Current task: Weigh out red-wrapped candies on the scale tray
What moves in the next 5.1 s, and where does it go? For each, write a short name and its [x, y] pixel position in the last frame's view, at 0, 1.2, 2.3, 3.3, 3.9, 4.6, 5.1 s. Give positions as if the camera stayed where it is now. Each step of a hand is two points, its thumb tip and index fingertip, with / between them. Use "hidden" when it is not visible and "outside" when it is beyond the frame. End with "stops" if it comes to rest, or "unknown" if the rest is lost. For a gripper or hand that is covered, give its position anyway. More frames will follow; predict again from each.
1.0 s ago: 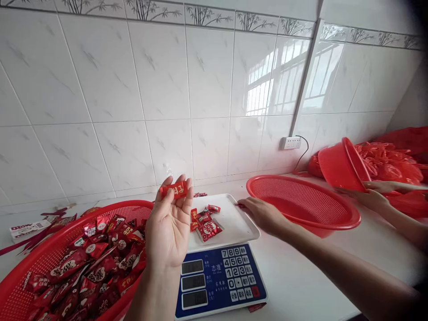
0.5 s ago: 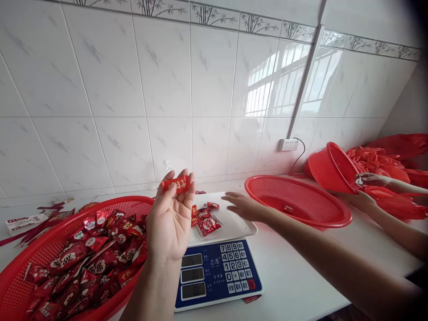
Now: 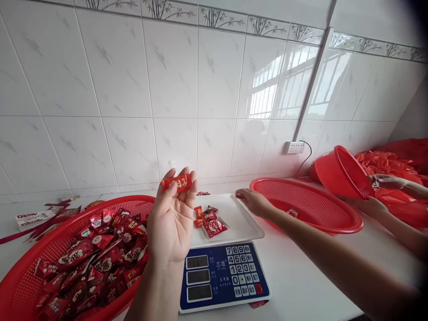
orange-red candy with gold lettering: [177, 183] [187, 185] [188, 185] [187, 185] [187, 185] [186, 186] [182, 184]
left hand: [176, 183]/[174, 173] [185, 183]/[184, 173] [185, 182]/[184, 173] [184, 182]/[185, 173] [183, 183]/[184, 174] [186, 184]/[184, 172] [182, 184]/[179, 172]
right hand: [242, 197]/[236, 194] [269, 197]/[262, 191] [268, 199]/[265, 191] [272, 193]/[269, 190] [201, 227]/[199, 224] [245, 197]/[242, 194] [209, 217]/[204, 219]

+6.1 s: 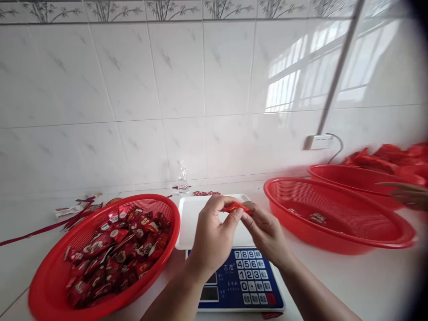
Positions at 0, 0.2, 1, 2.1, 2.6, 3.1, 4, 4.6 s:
orange-red candy with gold lettering: [235, 208] [215, 213] hidden hidden hidden hidden hidden hidden
pale pink packet with red edges: hidden hidden hidden hidden [116, 248] [147, 212] [224, 216] [223, 223]
small red candy with white spot: hidden hidden hidden hidden hidden [144, 191] [209, 208] [209, 208]
left hand: [237, 206]/[240, 205] [217, 208]/[221, 207] [152, 260]/[157, 245] [149, 240]/[150, 224] [139, 234]/[140, 232] [152, 196]/[148, 196] [235, 219]/[226, 209] [149, 253]/[144, 243]
right hand: [237, 215]/[226, 209] [237, 218]/[231, 221] [240, 222]/[235, 226] [239, 222]/[234, 227] [239, 222]/[233, 227] [240, 222]/[234, 227] [241, 219]/[234, 224] [230, 233]/[224, 228]

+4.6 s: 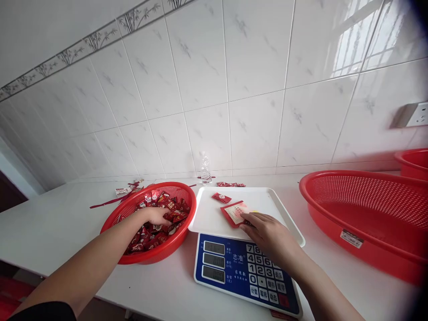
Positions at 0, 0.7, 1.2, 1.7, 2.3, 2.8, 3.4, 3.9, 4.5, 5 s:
dark red packet with white label: [227, 223] [227, 223] [227, 223] [227, 223] [227, 223] [227, 223] [242, 221] [254, 220] [252, 212] hidden
pale pink packet with red edges: [235, 213] [236, 213] [236, 212] [235, 213] [236, 212] [247, 206] stops
red and yellow snack packet: hidden hidden hidden [171, 210] [167, 199] [217, 217] [239, 231] [221, 215] [230, 208] [229, 214]
left hand: [172, 227]/[170, 219] [182, 227]/[184, 216] [182, 223]/[182, 220] [178, 208]/[171, 214] [169, 194]/[172, 190] [211, 207]/[217, 204] [246, 235]/[246, 231] [218, 220]/[223, 215] [235, 220]/[237, 213] [168, 245]/[175, 231]
right hand: [243, 224]/[238, 218] [243, 222]/[236, 217] [244, 222]/[237, 217] [244, 222]/[237, 217] [244, 222]/[237, 217] [246, 226]/[238, 211] [248, 224]/[252, 234] [257, 211]/[256, 217] [251, 215]/[247, 211] [247, 217]/[244, 214]

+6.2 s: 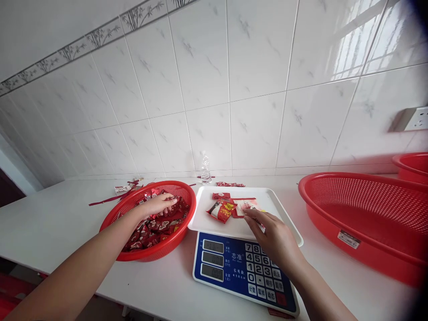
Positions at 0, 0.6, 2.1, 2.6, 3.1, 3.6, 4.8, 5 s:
dark red packet with white label: hidden hidden [255, 213] [256, 212] [255, 213] [258, 215] [258, 221] [258, 223]
red and yellow snack packet: [225, 210] [225, 210] [225, 210] [225, 210] [234, 214] [236, 215] [215, 213] [215, 213]
dark red packet with white label: [171, 202] [226, 205] [221, 203] [223, 202] [226, 202] [229, 201] [207, 198] [207, 198]
left hand: [180, 201]/[176, 202] [225, 195]/[220, 209] [227, 201]/[223, 192] [234, 199]/[233, 193] [247, 216]/[238, 199] [238, 199]/[233, 189] [206, 213]/[209, 203] [204, 213]/[207, 202]
right hand: [247, 217]/[243, 214] [246, 219]/[240, 215] [244, 220]/[252, 234] [247, 219]/[251, 233] [264, 215]/[260, 217] [262, 218]/[257, 216] [256, 213]/[255, 216] [254, 207]/[249, 201]

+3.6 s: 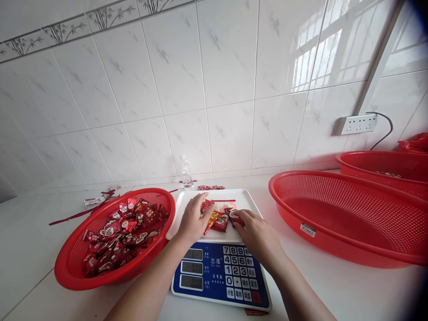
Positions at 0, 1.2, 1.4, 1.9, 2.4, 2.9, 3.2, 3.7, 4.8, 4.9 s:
dark red packet with white label: [235, 217] [234, 223] [234, 225] [234, 225] [234, 225] [225, 210] [231, 216] stops
pale pink packet with red edges: [225, 206] [225, 206] [225, 206] [222, 205] [222, 204] [233, 202] stops
red and yellow snack packet: [211, 220] [182, 220] stops
dark red packet with white label: [206, 206] [193, 204] stops
left hand: [214, 204]/[210, 194] [182, 221]/[185, 210] [180, 221]/[183, 209] [179, 219]/[182, 208] [177, 218]/[182, 207] [174, 217]/[179, 207] stops
right hand: [238, 220]/[234, 218] [232, 216]/[232, 219] [230, 210]/[226, 204] [227, 206]/[224, 194] [222, 211]/[218, 201] [217, 218]/[213, 202] [218, 211]/[213, 199] unknown

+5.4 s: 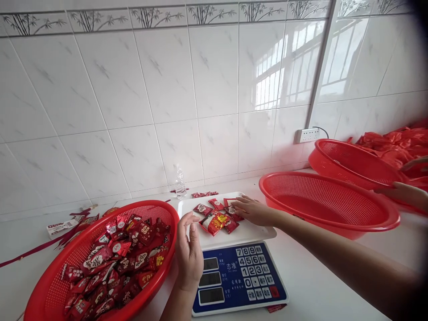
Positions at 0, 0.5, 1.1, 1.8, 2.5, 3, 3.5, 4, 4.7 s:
dark red packet with white label: [231, 225] [230, 225] [232, 224] [234, 221] [250, 207] [255, 205] [257, 211] [257, 221] [259, 225]
left hand: [191, 225]/[192, 214] [193, 225]/[194, 215] [196, 225]/[197, 216] [222, 232]/[225, 228] [232, 239]/[231, 235] [229, 238]/[237, 237] [236, 244]/[243, 246] [239, 245]/[243, 261] [237, 243]/[241, 262]
right hand: [233, 210]/[228, 204] [229, 227]/[225, 218] [237, 228]/[231, 227] [231, 226]/[225, 232] [244, 235]/[233, 232] [248, 244]/[241, 232] [245, 242]/[242, 242] [242, 247]/[251, 260] [242, 246]/[255, 265]

